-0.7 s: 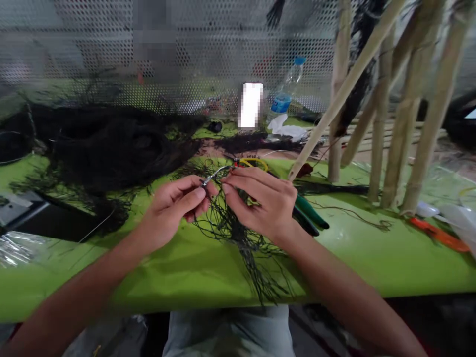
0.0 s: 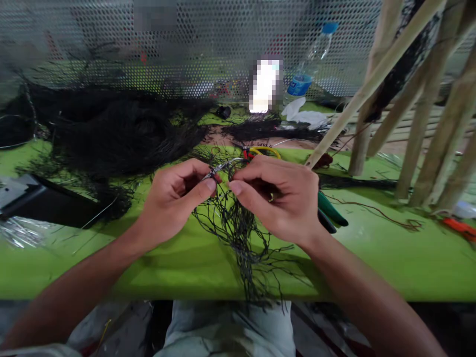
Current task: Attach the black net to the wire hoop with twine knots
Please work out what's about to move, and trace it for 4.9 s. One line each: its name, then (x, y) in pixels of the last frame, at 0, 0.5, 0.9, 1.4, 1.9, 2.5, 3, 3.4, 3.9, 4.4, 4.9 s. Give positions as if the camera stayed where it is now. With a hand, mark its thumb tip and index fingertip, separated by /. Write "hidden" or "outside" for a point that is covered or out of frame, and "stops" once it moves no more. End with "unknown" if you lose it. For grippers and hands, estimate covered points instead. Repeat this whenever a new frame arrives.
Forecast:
wire hoop with black net: (228, 190) (223, 189) (219, 190) (218, 193) (212, 169) (187, 43) hidden hidden hidden (219, 69) (187, 99)
left hand: (217, 179)/(217, 185) (217, 181)/(218, 183) (220, 183)/(220, 182) (228, 190)/(217, 184) (195, 143)/(194, 165) unknown
right hand: (228, 181)/(229, 191) (226, 185)/(229, 198) (230, 184)/(229, 189) (233, 183)/(227, 184) (220, 182)/(225, 186) (315, 47)/(293, 82) unknown

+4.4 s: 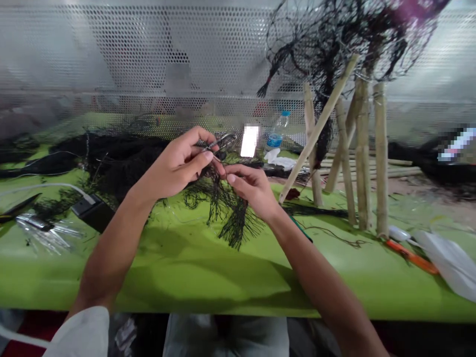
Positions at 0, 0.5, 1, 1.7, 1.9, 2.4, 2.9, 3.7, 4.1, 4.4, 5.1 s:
wire hoop with black net: (217, 154) (203, 162) (197, 151) (216, 206) (217, 208) (221, 210) (219, 213) (215, 215) (216, 216) (217, 218) (219, 219)
left hand: (217, 154)/(215, 150) (202, 153)/(199, 151) unknown
right hand: (223, 176)/(218, 174) (218, 187)/(229, 194) (247, 178)/(241, 182) (228, 201)/(223, 203) (221, 205)/(219, 204) (225, 202)/(222, 207) (225, 203)/(223, 207) (222, 210)/(221, 210) (231, 205)/(225, 189) (228, 205)/(224, 209) (229, 204)/(224, 208)

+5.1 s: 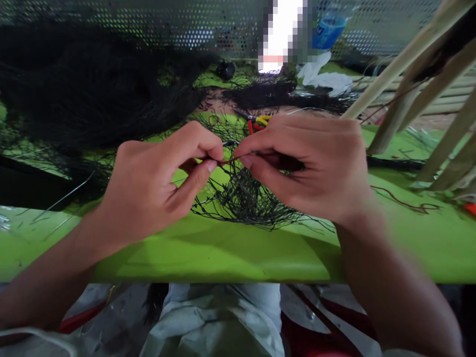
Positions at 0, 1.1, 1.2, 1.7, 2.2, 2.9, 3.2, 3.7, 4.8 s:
left hand: (209, 164)/(222, 161) (213, 165)/(224, 146) (211, 173)/(217, 160) (213, 171)/(217, 175) (209, 174)/(217, 178) (206, 175)/(216, 179) (219, 176)/(218, 161) (224, 181)/(224, 159) (217, 176)/(214, 165)
right hand: (246, 153)/(235, 161) (235, 170)/(226, 174) (234, 170)/(227, 175) (228, 168)/(227, 176) (226, 169)/(228, 176) (234, 169)/(218, 172) (239, 159)/(226, 170) unknown

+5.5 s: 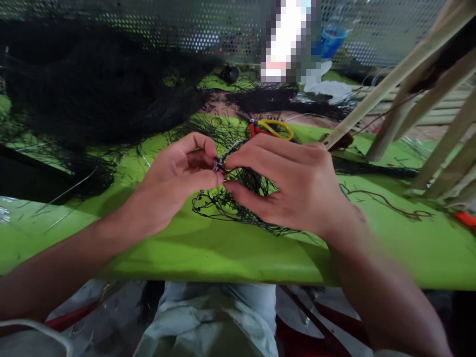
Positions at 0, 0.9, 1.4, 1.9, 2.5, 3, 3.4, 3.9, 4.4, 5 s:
wire hoop with black net: (223, 184) (229, 178) (227, 185) (226, 187) (230, 197) (226, 196) (220, 206) (215, 211) (222, 210) (223, 205)
left hand: (229, 179)/(214, 159) (223, 182)/(226, 146) (225, 191)/(234, 138) (223, 189)/(241, 138) (235, 199)/(249, 184) (228, 194)/(230, 189) (223, 179)/(225, 195) (215, 186)/(231, 199) (214, 182)/(222, 191) (215, 173)/(222, 177)
right hand: (230, 176)/(224, 167) (237, 171)/(234, 183) (242, 174)/(225, 183) (240, 181)/(232, 190) (246, 196)/(240, 205) (236, 200)/(239, 208) (230, 198)/(233, 200) (224, 197)/(220, 210) (225, 182)/(223, 192) (232, 173)/(222, 168)

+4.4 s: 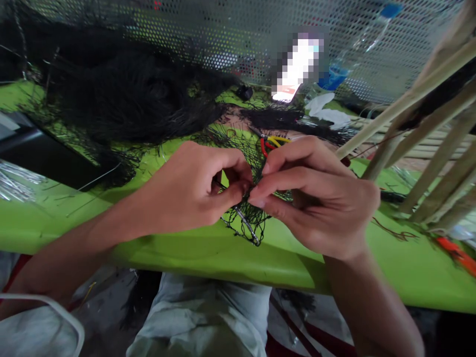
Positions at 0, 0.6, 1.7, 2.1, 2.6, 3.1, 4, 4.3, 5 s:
wire hoop with black net: (245, 208) (247, 204) (245, 218) (251, 226) (250, 210) (247, 204) (257, 191) (255, 191) (234, 197)
left hand: (239, 185)/(243, 193) (241, 177)/(246, 181) (236, 205)/(244, 216) (233, 207)/(242, 214) (236, 186)/(244, 195) (239, 173)/(244, 181) unknown
right hand: (250, 185)/(251, 192) (255, 178)/(255, 173) (257, 212)/(243, 230) (256, 204)/(246, 221) (251, 178)/(253, 184) (250, 174)/(245, 176) (259, 178)/(254, 183) (247, 180)/(248, 190) (241, 169)/(238, 174)

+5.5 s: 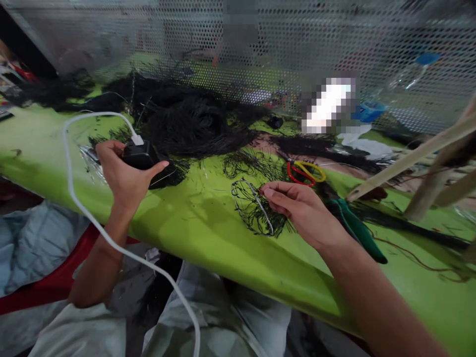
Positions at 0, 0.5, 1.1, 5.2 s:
left hand: (157, 163)/(122, 148) (148, 165)/(137, 140) (153, 171)/(146, 142) unknown

